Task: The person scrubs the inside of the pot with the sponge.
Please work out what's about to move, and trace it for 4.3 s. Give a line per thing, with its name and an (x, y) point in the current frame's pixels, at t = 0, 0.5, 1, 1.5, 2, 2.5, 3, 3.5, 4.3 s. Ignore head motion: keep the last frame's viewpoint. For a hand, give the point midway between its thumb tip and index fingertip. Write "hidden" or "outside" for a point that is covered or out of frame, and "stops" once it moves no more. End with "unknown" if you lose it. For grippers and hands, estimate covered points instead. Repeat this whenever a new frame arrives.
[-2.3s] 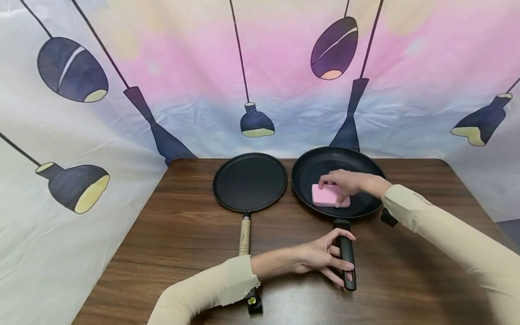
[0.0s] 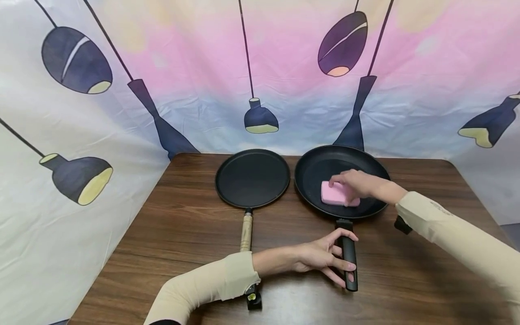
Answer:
pink sponge: (340, 193) (337, 165) (348, 200) (346, 168) (357, 197) (355, 175) (359, 195) (340, 204) (379, 194)
right hand: (332, 195) (332, 167) (342, 201) (340, 169) (349, 199) (350, 176) (351, 197) (333, 208) (371, 196)

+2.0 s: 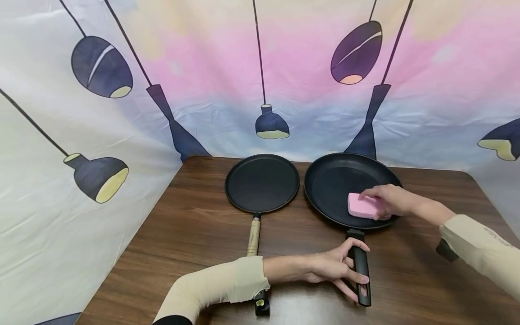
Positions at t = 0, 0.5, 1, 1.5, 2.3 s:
pink sponge: (368, 206) (367, 183) (371, 204) (351, 212) (391, 203)
right hand: (360, 207) (361, 184) (362, 206) (343, 216) (382, 205)

